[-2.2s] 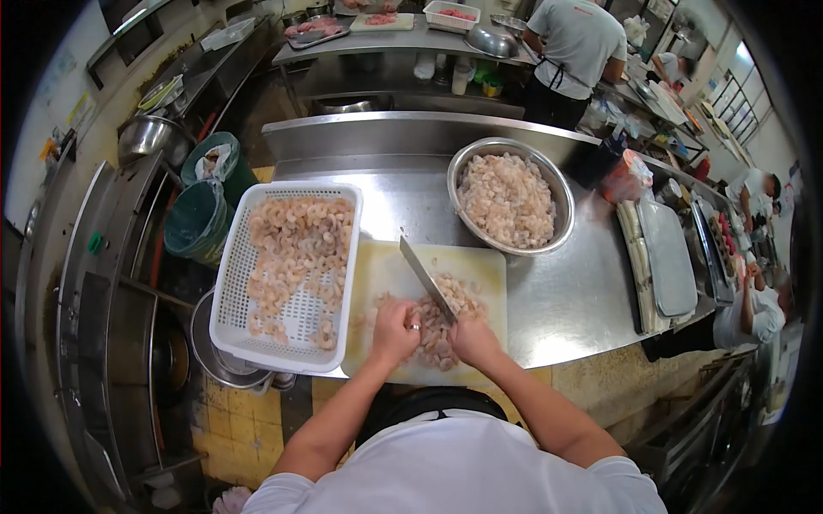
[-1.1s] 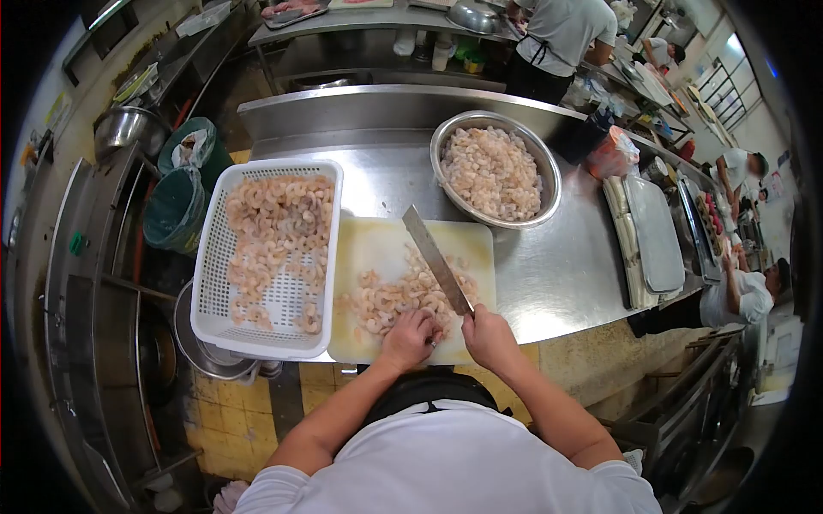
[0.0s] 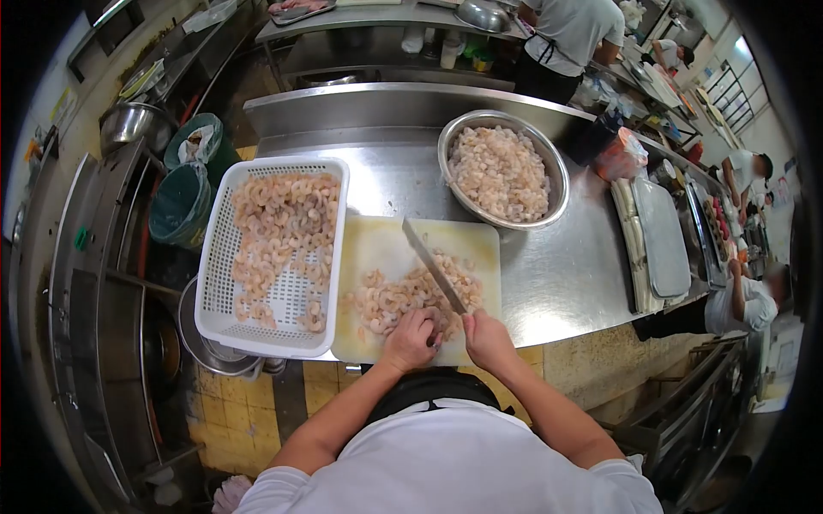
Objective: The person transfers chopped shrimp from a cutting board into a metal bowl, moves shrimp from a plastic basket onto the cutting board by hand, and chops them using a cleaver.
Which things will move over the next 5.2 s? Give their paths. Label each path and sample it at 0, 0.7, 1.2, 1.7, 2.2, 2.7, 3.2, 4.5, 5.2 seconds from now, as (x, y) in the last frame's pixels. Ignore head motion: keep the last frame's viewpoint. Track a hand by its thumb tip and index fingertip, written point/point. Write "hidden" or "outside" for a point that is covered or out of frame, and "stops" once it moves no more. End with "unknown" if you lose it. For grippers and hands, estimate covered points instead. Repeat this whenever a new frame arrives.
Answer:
steel cleaver: (437, 270) (443, 281) (438, 273) (472, 261) (443, 267) (440, 275) (439, 267) (424, 264) (426, 257)
right hand: (464, 315)/(474, 325) (469, 322)/(478, 333) (467, 317)/(476, 328) (496, 311)/(503, 324) (472, 310)/(481, 320) (465, 318)/(474, 329) (459, 313)/(468, 324) (451, 313)/(463, 322) (458, 304)/(470, 314)

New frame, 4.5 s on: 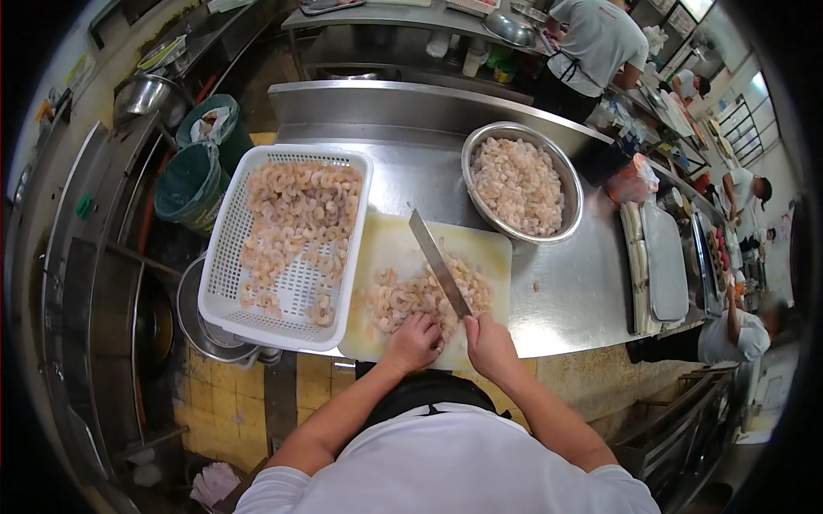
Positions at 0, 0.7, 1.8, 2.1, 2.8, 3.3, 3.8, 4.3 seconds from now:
steel cleaver: (442, 267) (444, 260) (471, 267) (487, 259) (454, 274) (446, 270) (433, 277) (435, 272)
left hand: (438, 342)/(437, 335) (436, 338)/(440, 328) (442, 348)/(444, 341) (441, 345)/(442, 341) (435, 346)/(435, 336) (437, 341)/(435, 333) (434, 342)/(433, 333) (433, 346)/(412, 304)
right hand: (465, 318)/(475, 328) (473, 310)/(482, 320) (492, 305)/(500, 318) (505, 306)/(511, 320) (476, 324)/(485, 333) (469, 322)/(478, 334) (457, 322)/(465, 332) (457, 319)/(467, 331)

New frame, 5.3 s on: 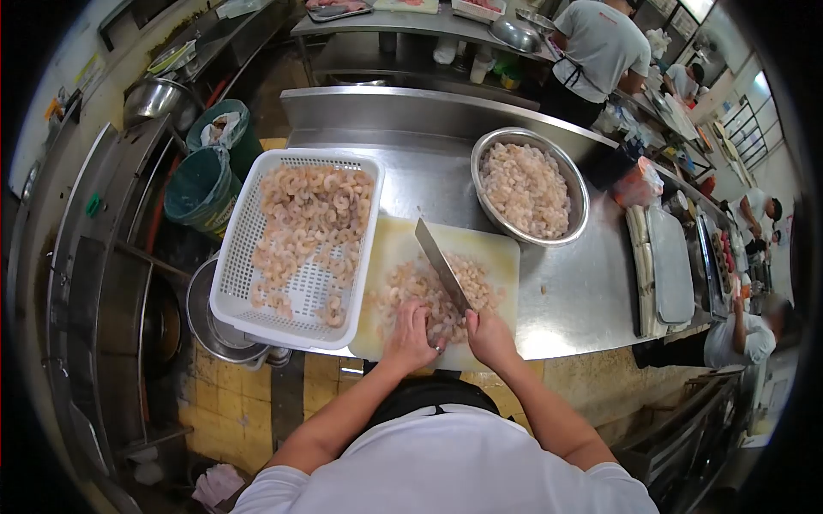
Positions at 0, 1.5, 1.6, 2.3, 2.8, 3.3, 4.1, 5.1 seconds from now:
steel cleaver: (444, 271) (457, 277) (466, 273) (456, 275) (455, 279) (491, 258) (456, 267) (439, 266)
left hand: (441, 339)/(426, 308) (437, 337)/(426, 312) (437, 336)/(427, 311) (441, 337)/(428, 313) (438, 331)/(429, 316) (461, 321)/(447, 310) (432, 332)/(408, 298) (424, 313)/(412, 297)
right hand: (470, 313)/(477, 323) (481, 322)/(490, 333) (484, 324)/(491, 336) (479, 323)/(487, 335) (480, 318)/(485, 331) (509, 311)/(514, 327) (477, 311)/(486, 321) (460, 310)/(469, 322)

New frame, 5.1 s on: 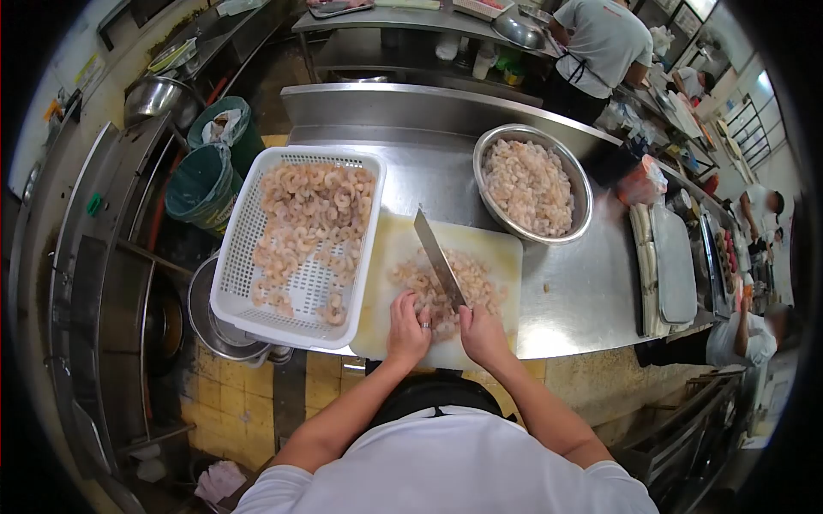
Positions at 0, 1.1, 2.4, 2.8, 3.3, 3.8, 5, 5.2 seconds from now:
steel cleaver: (441, 265) (446, 266) (448, 272) (452, 292) (444, 276) (443, 263) (460, 275) (468, 278)
left hand: (425, 312)/(414, 296) (447, 332)/(418, 297) (449, 342)/(412, 298) (441, 345)/(409, 298) (446, 350)/(412, 297) (446, 345)/(410, 296) (445, 338)/(410, 295) (424, 309)/(398, 279)
right hand: (462, 309)/(471, 321) (470, 309)/(479, 321) (471, 313)/(480, 324) (471, 341)/(480, 356) (463, 321)/(471, 331) (466, 311)/(475, 324) (478, 319)/(486, 329) (486, 327)/(494, 337)

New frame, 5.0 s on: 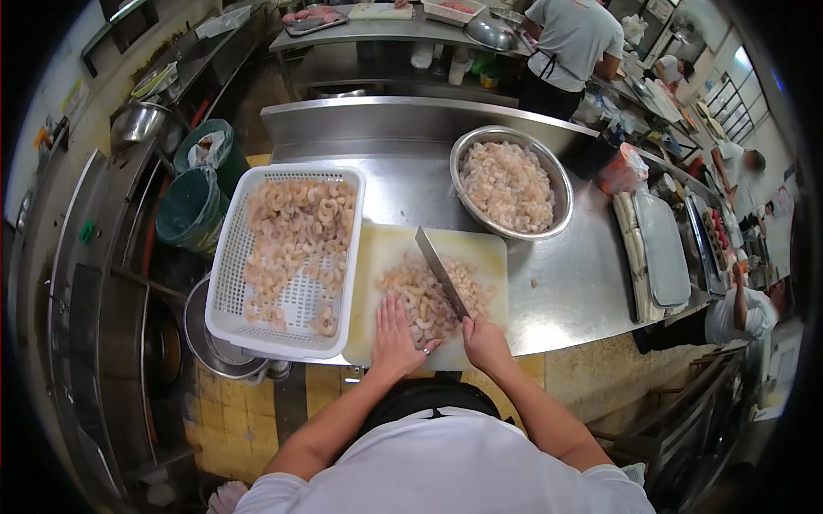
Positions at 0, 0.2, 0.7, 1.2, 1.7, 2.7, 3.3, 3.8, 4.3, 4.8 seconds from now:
steel cleaver: (444, 278) (451, 279) (467, 271) (432, 267) (450, 270) (439, 274) (442, 288) (435, 271) (439, 283) (443, 292)
left hand: (435, 341)/(397, 300) (412, 313)/(385, 286) (414, 287)/(413, 275) (409, 296)/(408, 291) (407, 299)/(402, 294) (409, 312)/(402, 302) (399, 284)/(390, 270) (405, 298)/(397, 284) (397, 302)/(393, 289) (391, 303)/(389, 290)
right hand: (465, 318)/(474, 328) (473, 325)/(482, 335) (487, 313)/(496, 323) (460, 313)/(470, 323) (473, 308)/(483, 319) (467, 324)/(477, 333) (469, 330)/(478, 341) (462, 321)/(471, 331) (468, 323)/(478, 329) (480, 333)/(491, 340)

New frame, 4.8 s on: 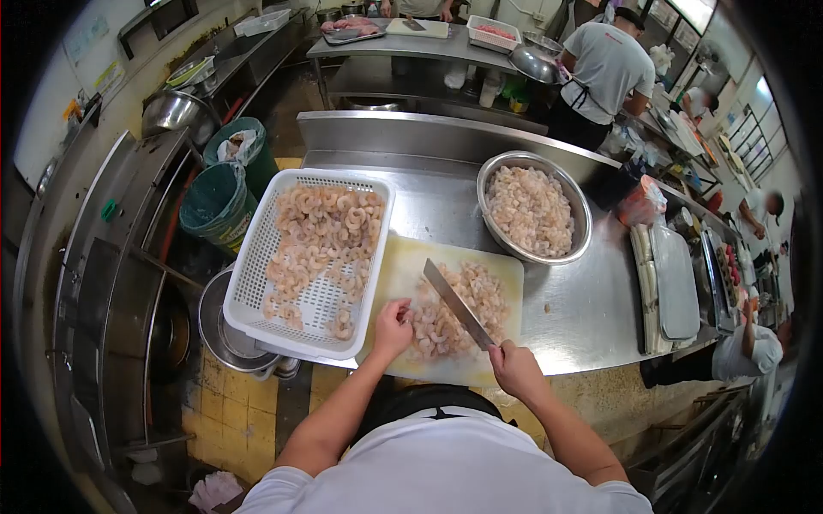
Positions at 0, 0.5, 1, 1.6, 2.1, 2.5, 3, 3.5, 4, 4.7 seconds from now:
steel cleaver: (460, 307) (472, 292) (460, 306) (450, 308) (468, 289) (469, 298) (461, 295) (448, 307) (453, 297) (456, 295)
left hand: (408, 313)/(408, 301) (409, 312)/(409, 302) (410, 311)/(410, 300) (440, 348)/(432, 329) (440, 355)/(435, 336) (437, 354)/(434, 337) (438, 350)/(434, 332) (439, 345)/(435, 329) (438, 347)/(432, 329) (434, 359)/(425, 339)
right hand: (492, 349)/(502, 358) (497, 338)/(506, 348) (490, 343)/(499, 354) (473, 350)/(481, 358) (487, 333)/(494, 344) (484, 342)/(488, 355) (475, 350)/(481, 361) (463, 355)/(471, 365) (463, 346)/(471, 356) (465, 347)/(472, 357)

